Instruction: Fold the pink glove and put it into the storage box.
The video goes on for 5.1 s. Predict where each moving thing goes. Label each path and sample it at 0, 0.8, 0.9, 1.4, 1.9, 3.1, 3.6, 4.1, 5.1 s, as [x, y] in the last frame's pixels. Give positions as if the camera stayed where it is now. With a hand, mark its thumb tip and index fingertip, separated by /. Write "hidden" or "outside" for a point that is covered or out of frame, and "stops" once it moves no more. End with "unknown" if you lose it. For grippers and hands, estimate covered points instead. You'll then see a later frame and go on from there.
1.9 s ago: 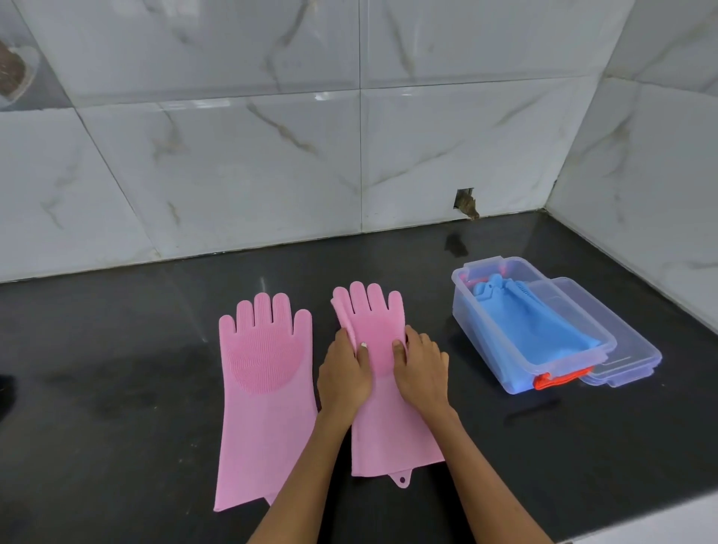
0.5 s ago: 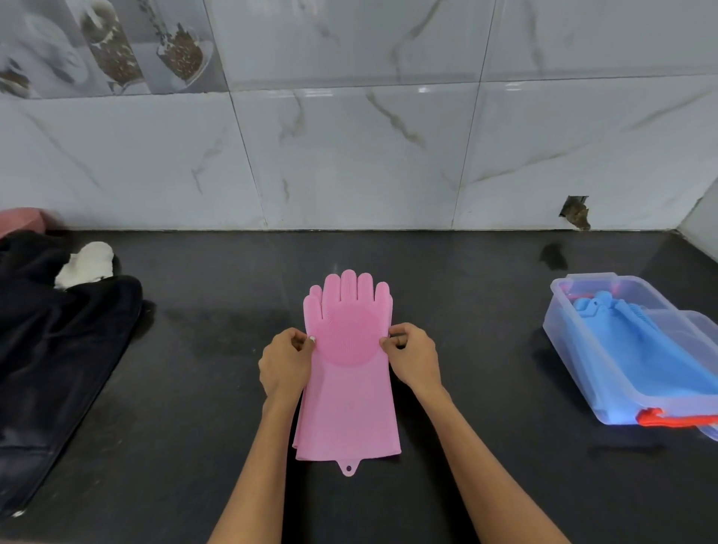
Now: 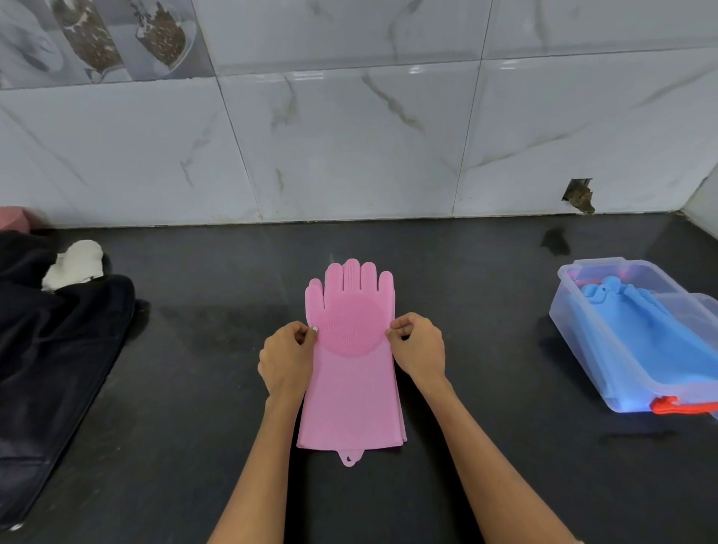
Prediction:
pink rubber glove: [351, 361] [356, 354] [357, 353] [356, 352] [357, 351] [371, 406] [358, 351] stops
left hand: [309, 327]/[309, 338] [304, 323]/[300, 339] [303, 323]/[300, 337] [300, 337]/[310, 331] [290, 388]/[318, 359] [333, 420]/[322, 434] [318, 366]/[305, 395] [309, 380]/[316, 384] [325, 351]/[328, 327]
right hand: [391, 330]/[392, 327] [391, 330]/[395, 340] [391, 326]/[395, 334] [401, 329]/[398, 328] [405, 347]/[383, 341] unknown

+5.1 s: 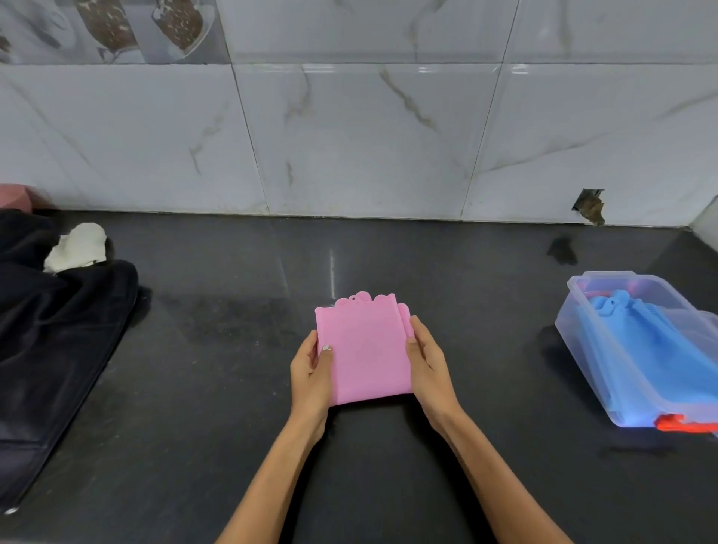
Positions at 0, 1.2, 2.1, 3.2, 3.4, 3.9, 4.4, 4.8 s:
pink rubber glove: [365, 348] [454, 361] [683, 325] [642, 314] [637, 317] [641, 331] [684, 349] [684, 349]
pink rubber glove: [365, 353] [457, 363] [690, 328] [645, 314] [639, 317] [643, 331] [686, 351] [686, 351]
left hand: [329, 349]/[334, 325] [406, 340]/[410, 317] [612, 302]/[590, 276] [629, 341]/[613, 306] [614, 349]/[599, 298] [620, 311]/[598, 269] [428, 285]/[417, 259] [336, 306]/[322, 280]
right hand: [406, 334]/[408, 314] [483, 360]/[490, 332] outside/[713, 288] [625, 344]/[657, 309] [618, 349]/[647, 316] [652, 314]/[672, 290] [500, 282]/[507, 259] [409, 306]/[421, 277]

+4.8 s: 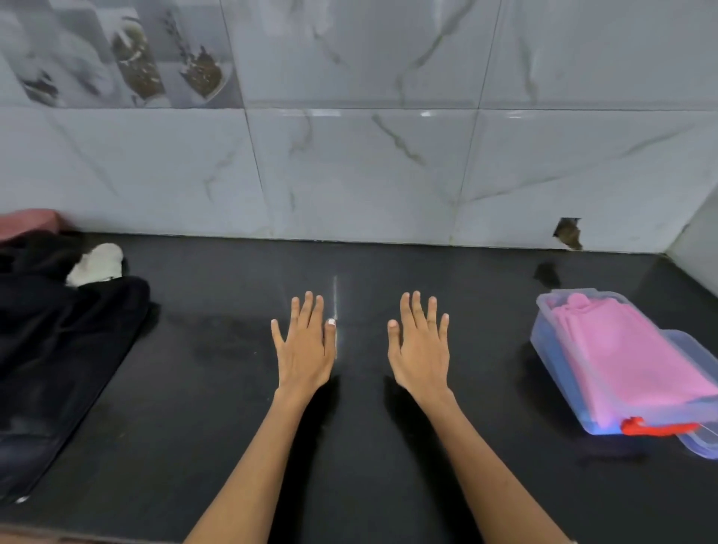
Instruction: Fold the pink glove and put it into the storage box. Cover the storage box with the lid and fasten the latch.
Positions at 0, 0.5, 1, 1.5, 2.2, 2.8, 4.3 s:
clear storage box with red latches: [620, 362] [620, 362] [622, 365] [546, 339] [357, 330] [354, 335] [354, 335]
clear plastic lid: [698, 387] [698, 387] [698, 387] [698, 387] [698, 387] [698, 387] [538, 328]
left hand: [329, 318]/[317, 295] [449, 323]/[428, 299] [602, 336]/[551, 308] [517, 327]/[490, 297] [334, 340]/[335, 303] [402, 290]/[365, 250] [493, 329]/[493, 297]
right hand: [395, 319]/[407, 294] [553, 306]/[570, 282] outside/[714, 353] [603, 334]/[592, 330] [396, 332]/[395, 316] [470, 334]/[478, 313] [578, 348]/[575, 338]

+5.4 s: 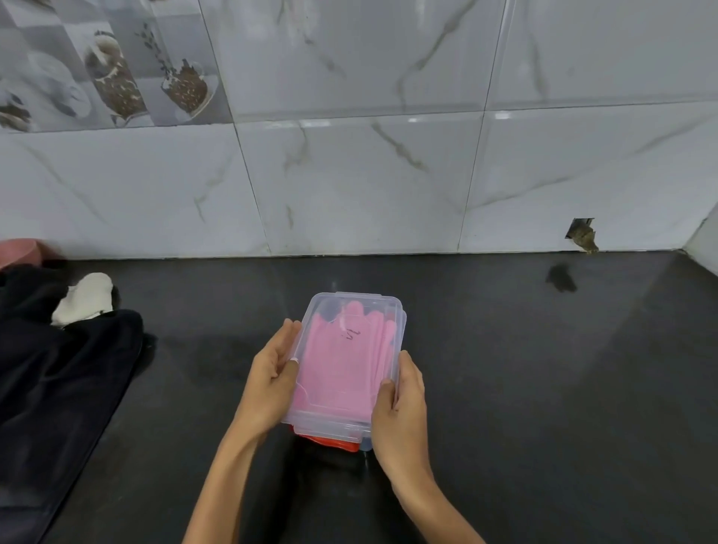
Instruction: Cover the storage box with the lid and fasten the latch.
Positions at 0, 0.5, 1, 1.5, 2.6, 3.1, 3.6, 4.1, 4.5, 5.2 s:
clear storage box with red latches: [342, 376] [342, 376] [342, 376] [342, 376] [392, 378] [381, 364] [390, 368] stops
clear plastic lid: [347, 362] [380, 367] [388, 364] [388, 363] [392, 366] [379, 352] [389, 355] stops
left hand: [291, 361]/[289, 319] [335, 372]/[319, 330] [342, 364]/[341, 338] [339, 365]/[337, 331] [421, 383]/[353, 358] [405, 385]/[352, 331] [361, 384]/[336, 335] [365, 379]/[330, 329] [339, 370]/[345, 383] [331, 360]/[289, 347]
right hand: [384, 376]/[399, 343] [431, 370]/[441, 340] [434, 375]/[448, 342] [433, 366]/[442, 336] [406, 304]/[388, 284] [438, 327]/[429, 308] [425, 384]/[424, 348] [413, 360]/[412, 328] [400, 364]/[407, 332] [401, 367]/[406, 332]

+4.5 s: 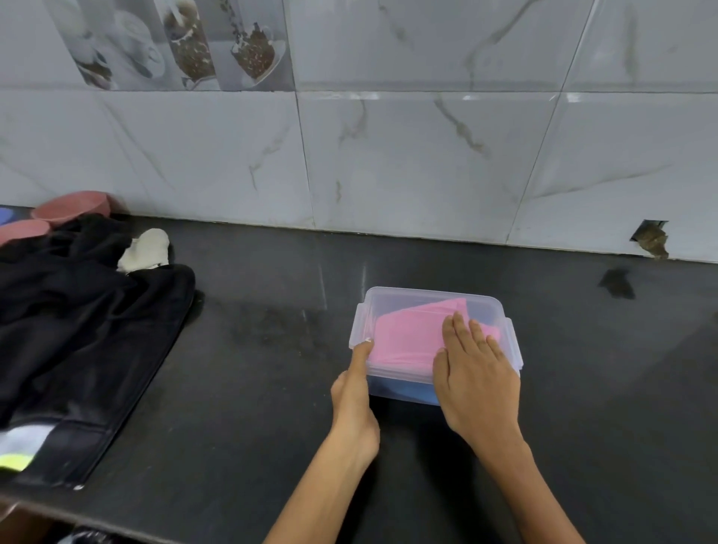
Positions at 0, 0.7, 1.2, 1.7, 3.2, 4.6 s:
left hand: [379, 343]/[382, 357] [372, 332]/[332, 315] [364, 332]/[339, 312] [368, 327]/[328, 294] [425, 333]/[405, 293] [423, 332]/[403, 294]
right hand: [441, 345]/[450, 315] [442, 348]/[449, 315] [444, 350]/[450, 320] [445, 349]/[450, 316] [474, 361]/[480, 351] [500, 352]/[525, 323]

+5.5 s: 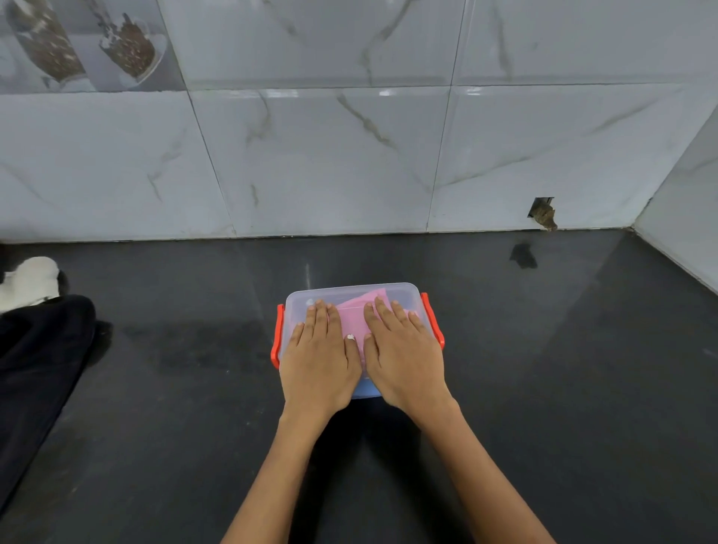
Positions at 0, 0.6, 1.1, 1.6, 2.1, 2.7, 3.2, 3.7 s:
clear storage box with red latches: [357, 341] [357, 341] [357, 341] [363, 344] [363, 351] [352, 363] [394, 357] [543, 357]
clear plastic lid: [357, 330] [357, 330] [357, 330] [363, 332] [363, 341] [352, 356] [395, 350] [547, 348]
left hand: [345, 328]/[325, 294] [353, 325]/[330, 292] [217, 324]/[212, 321] [278, 350]/[298, 339] [278, 312]/[287, 327] [297, 344]/[321, 355] [347, 340]/[366, 360] [492, 334]/[506, 336]
right hand: [367, 329]/[368, 298] [367, 329]/[367, 298] [433, 263]/[408, 269] [428, 289]/[403, 306] [434, 344]/[409, 352] [387, 341]/[375, 334] [433, 342]/[416, 333] [587, 342]/[561, 350]

